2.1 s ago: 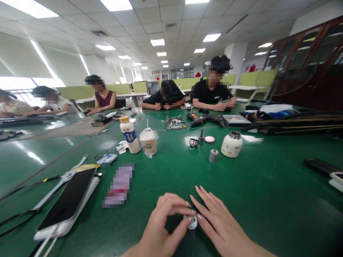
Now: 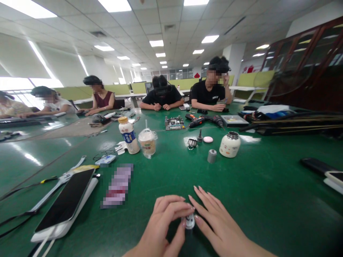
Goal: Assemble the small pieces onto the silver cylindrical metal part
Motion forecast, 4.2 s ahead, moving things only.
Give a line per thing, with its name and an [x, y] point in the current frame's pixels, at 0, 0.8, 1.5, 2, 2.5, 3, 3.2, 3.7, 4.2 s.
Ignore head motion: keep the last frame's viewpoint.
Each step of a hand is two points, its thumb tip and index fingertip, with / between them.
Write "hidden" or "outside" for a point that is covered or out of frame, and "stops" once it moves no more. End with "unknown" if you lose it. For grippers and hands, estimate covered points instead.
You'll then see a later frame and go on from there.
tiny metal gear: hidden hidden hidden hidden [185, 202] [187, 212] [187, 217] stops
left hand: [181, 221]/[195, 211] [182, 222]/[191, 213] [189, 219]/[189, 203] [169, 190]/[170, 187] [183, 204]/[180, 195] [186, 219]/[194, 211] [180, 224]/[193, 207] [187, 224]/[195, 211] [179, 220]/[188, 206]

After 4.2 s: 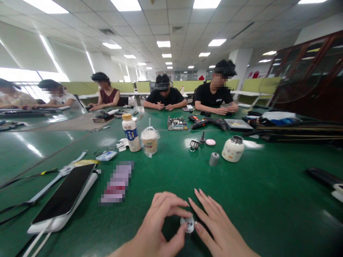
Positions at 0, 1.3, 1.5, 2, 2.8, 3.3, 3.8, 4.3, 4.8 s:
tiny metal gear: [186, 220] [186, 220] [187, 220] [186, 220] [186, 220] [187, 221] [171, 186] [180, 200] [187, 220]
left hand: [178, 223]/[189, 209] [177, 221]/[186, 201] [179, 223]/[186, 202] [178, 222]/[186, 201] [178, 223]/[188, 205] [178, 223]/[189, 207] [167, 189]/[166, 177] [174, 202]/[175, 188] [179, 222]/[187, 203]

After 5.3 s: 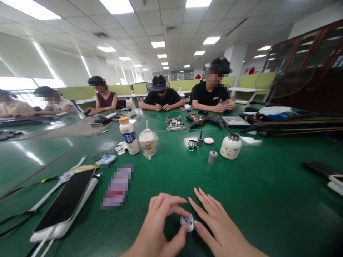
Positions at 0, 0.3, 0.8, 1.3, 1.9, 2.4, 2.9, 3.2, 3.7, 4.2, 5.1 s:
tiny metal gear: [186, 220] [187, 220] [170, 188] [172, 191] [186, 219] stops
left hand: [179, 223]/[187, 203] [178, 224]/[187, 204] [167, 191]/[166, 179] [168, 194]/[170, 182] [180, 221]/[188, 204] [180, 222]/[193, 209] [175, 223]/[190, 207] [178, 222]/[188, 202] [183, 218]/[183, 196] [168, 192]/[166, 177] [181, 225]/[187, 199]

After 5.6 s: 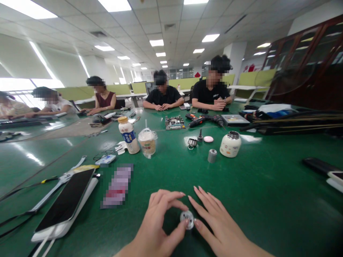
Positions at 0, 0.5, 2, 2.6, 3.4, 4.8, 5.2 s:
tiny metal gear: [186, 216] [186, 216] [180, 198] [186, 216] [185, 216] hidden [182, 204]
left hand: [181, 219]/[185, 197] [177, 222]/[186, 201] [175, 200]/[173, 187] [182, 219]/[188, 205] [178, 221]/[187, 203] [171, 194]/[169, 177] [178, 204]/[175, 190]

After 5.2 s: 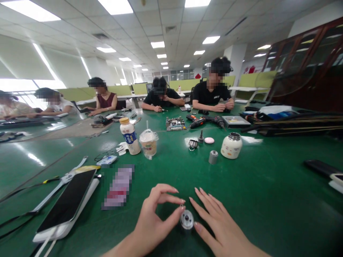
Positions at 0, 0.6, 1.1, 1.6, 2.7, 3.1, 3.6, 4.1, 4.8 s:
tiny metal gear: [183, 206] [187, 218] [186, 217] [186, 217] [178, 196] [176, 191] [183, 215] stops
left hand: [180, 206]/[177, 192] [182, 220]/[182, 197] [178, 223]/[182, 196] [181, 221]/[179, 192] [174, 196]/[170, 178] [173, 193]/[169, 180] [176, 220]/[184, 198] [176, 222]/[182, 195] [191, 233]/[188, 204]

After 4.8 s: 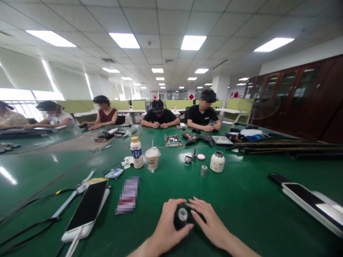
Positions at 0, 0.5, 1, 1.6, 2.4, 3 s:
tiny metal gear: [183, 212] [182, 209] [190, 193] [188, 201] [183, 212] [185, 213]
left hand: [189, 225]/[186, 204] [186, 226]/[184, 208] [187, 226]/[184, 209] [186, 229]/[184, 214] stops
right hand: [192, 213]/[187, 205] [180, 214]/[176, 207] [190, 192]/[189, 194] [195, 201]/[192, 200] [184, 212]/[181, 214] [184, 215]/[181, 211]

